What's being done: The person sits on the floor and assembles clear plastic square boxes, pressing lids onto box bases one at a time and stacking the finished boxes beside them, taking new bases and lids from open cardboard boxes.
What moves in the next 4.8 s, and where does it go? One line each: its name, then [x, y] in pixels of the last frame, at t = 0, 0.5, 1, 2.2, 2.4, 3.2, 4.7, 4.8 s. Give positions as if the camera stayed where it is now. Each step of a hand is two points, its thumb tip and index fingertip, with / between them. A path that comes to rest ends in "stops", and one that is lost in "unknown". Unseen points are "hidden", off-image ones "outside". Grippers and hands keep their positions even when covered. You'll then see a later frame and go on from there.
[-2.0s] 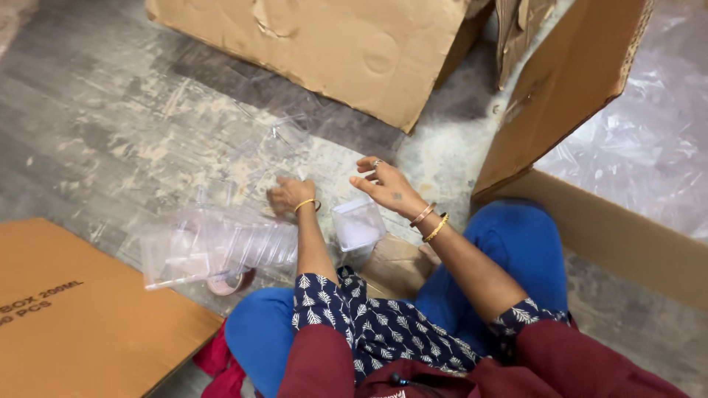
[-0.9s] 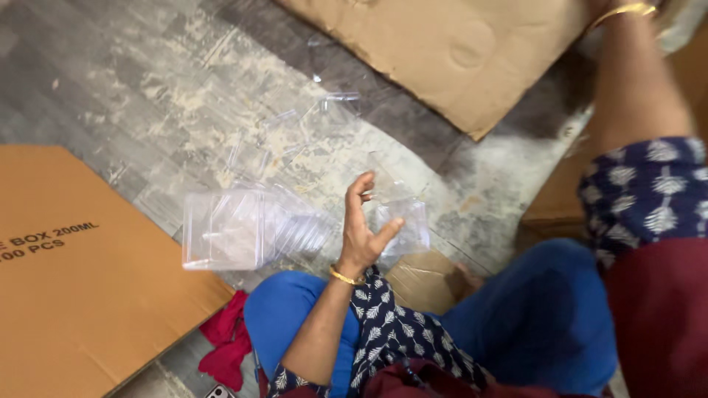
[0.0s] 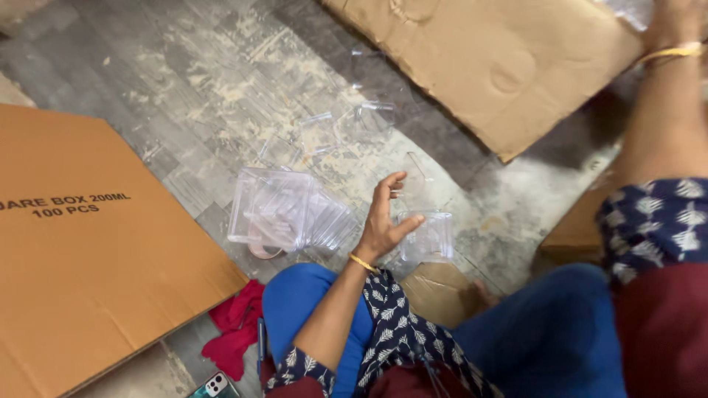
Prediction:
clear square plastic lid: [414, 188] [412, 232] [426, 259] [426, 248] [430, 245] [437, 252] [427, 221] [427, 221]
clear square plastic box base: hidden [517, 200] [452, 242] [453, 243] [454, 239] [451, 248] [426, 226] [426, 227]
left hand: [421, 219]/[401, 173] [411, 213]/[397, 164] [421, 241]/[420, 189] [427, 240]/[422, 191] [433, 235]/[429, 190] [431, 225]/[420, 197] [412, 200]/[388, 187] [411, 200]/[396, 188]

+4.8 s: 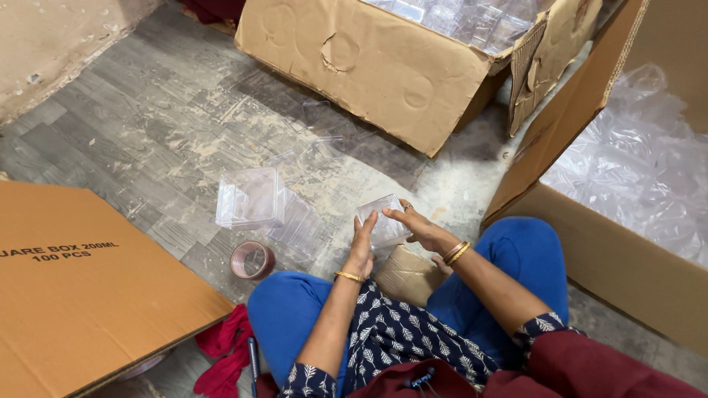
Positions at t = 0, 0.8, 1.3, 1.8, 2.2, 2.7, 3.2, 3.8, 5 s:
clear square plastic lid: hidden [326, 152] [326, 152] [326, 152] [326, 152] [349, 147] [357, 151] [338, 219] [348, 195]
left hand: [373, 216]/[361, 214] [335, 204]/[332, 205] [333, 171]/[303, 167] [294, 180]/[257, 183] [292, 176]/[264, 179] [363, 174]/[360, 158] [325, 157]/[320, 151] [313, 213]/[323, 215] [335, 214]/[339, 188]
right hand: [386, 211]/[400, 200] [406, 190]/[411, 182] [404, 204]/[405, 194] [402, 227]/[400, 215] [400, 236]/[399, 223] [394, 228]/[396, 213] [371, 232]/[394, 201] [371, 212]/[381, 209] [398, 198]/[397, 197]

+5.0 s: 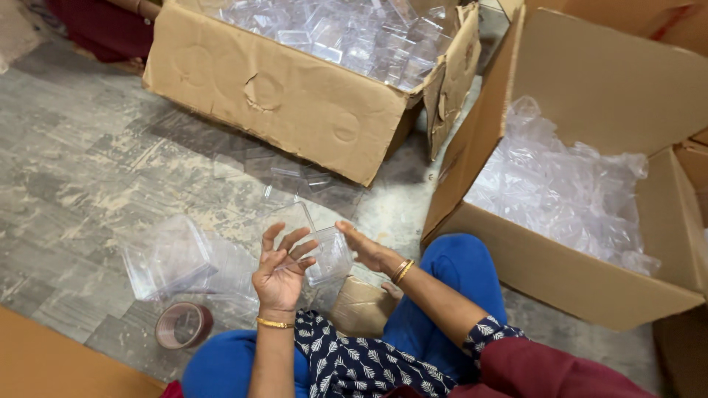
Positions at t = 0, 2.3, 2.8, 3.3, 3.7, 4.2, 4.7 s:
clear square plastic lid: [288, 230] [272, 237] [270, 238] [268, 238] [308, 243] [335, 280] [341, 295]
clear square plastic box base: hidden hidden hidden [451, 56] [339, 226] [336, 250] [337, 260]
left hand: [277, 251]/[279, 223] [248, 284]/[285, 243] [246, 284]/[283, 241] [266, 274]/[289, 226] [318, 263]/[297, 218] [350, 263]/[313, 231] [359, 278]/[301, 244]

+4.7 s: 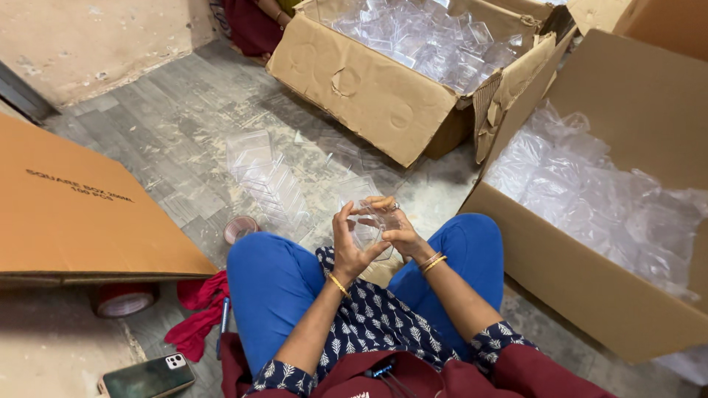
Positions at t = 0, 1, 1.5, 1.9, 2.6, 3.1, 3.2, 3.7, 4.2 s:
clear square plastic lid: [366, 227] [371, 232] [370, 234] [371, 238] [378, 247] [378, 253] stops
clear square plastic box base: [375, 224] [380, 229] [380, 232] [381, 236] [386, 245] [387, 252] stops
left hand: [389, 243]/[350, 202] [392, 252]/[369, 207] [389, 256]/[368, 213] [388, 260]/[367, 215] [394, 270]/[372, 224] [397, 277]/[371, 230] [399, 280]/[373, 231] [394, 276]/[376, 231] [394, 275]/[373, 232]
right hand: [385, 236]/[374, 208] [385, 239]/[378, 209] [381, 243]/[376, 213] [378, 246]/[377, 213] [384, 255]/[381, 222] [385, 263]/[382, 229] [388, 263]/[385, 229] [389, 269]/[389, 230] [389, 270]/[385, 231]

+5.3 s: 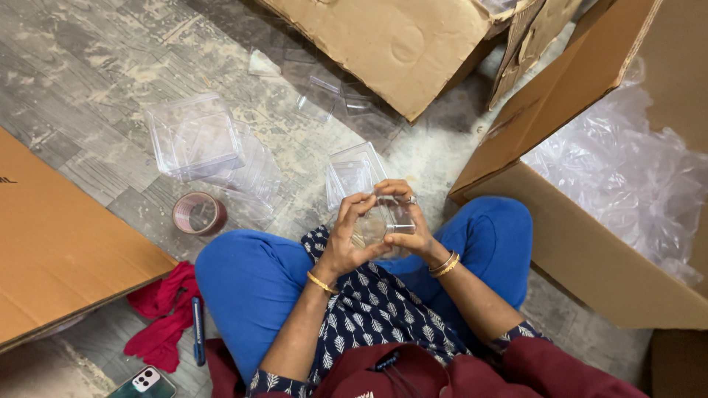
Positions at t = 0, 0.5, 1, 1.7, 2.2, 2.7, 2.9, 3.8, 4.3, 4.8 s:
clear square plastic lid: [375, 222] [389, 218] [383, 207] [373, 227] [377, 225] [376, 217] [370, 215] [377, 210] [384, 162] [362, 168]
clear square plastic box base: [387, 219] [400, 211] [393, 203] [383, 224] [385, 222] [384, 214] [378, 213] [387, 207] [382, 167] [362, 173]
left hand: [390, 248]/[374, 199] [407, 255]/[392, 203] [392, 233]/[364, 196] [376, 234]/[373, 199] [383, 230]/[381, 197] [390, 234]/[365, 206] [383, 242]/[356, 203] [379, 228]/[354, 207] [318, 191]/[313, 175] [334, 183]/[327, 166]
right hand: [387, 238]/[384, 190] [410, 216]/[410, 173] [396, 221]/[403, 173] [392, 230]/[383, 192] [395, 223]/[382, 194] [403, 210]/[376, 184] [369, 254]/[386, 191] [409, 222]/[409, 176] [401, 199]/[405, 154] [388, 199]/[389, 149]

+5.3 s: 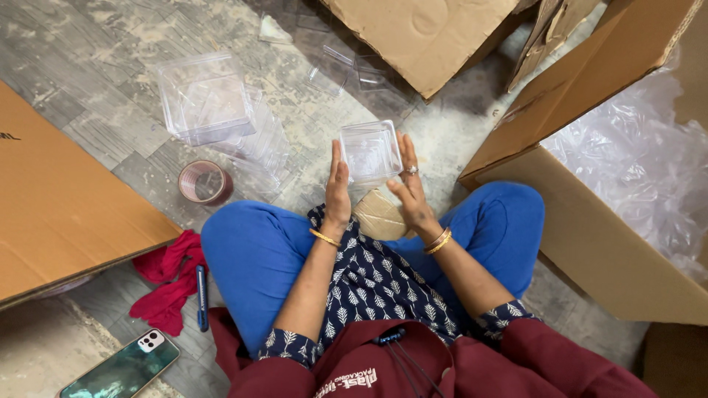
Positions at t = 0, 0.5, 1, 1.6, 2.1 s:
left hand: [341, 164]/[335, 141] [370, 169]/[336, 131] [327, 161]/[319, 137] [328, 156]/[350, 158] [336, 160]/[359, 160]
right hand: [393, 181]/[408, 135] [396, 174]/[398, 140] [417, 161]/[406, 138] [398, 135]/[367, 147] [391, 142]/[365, 154]

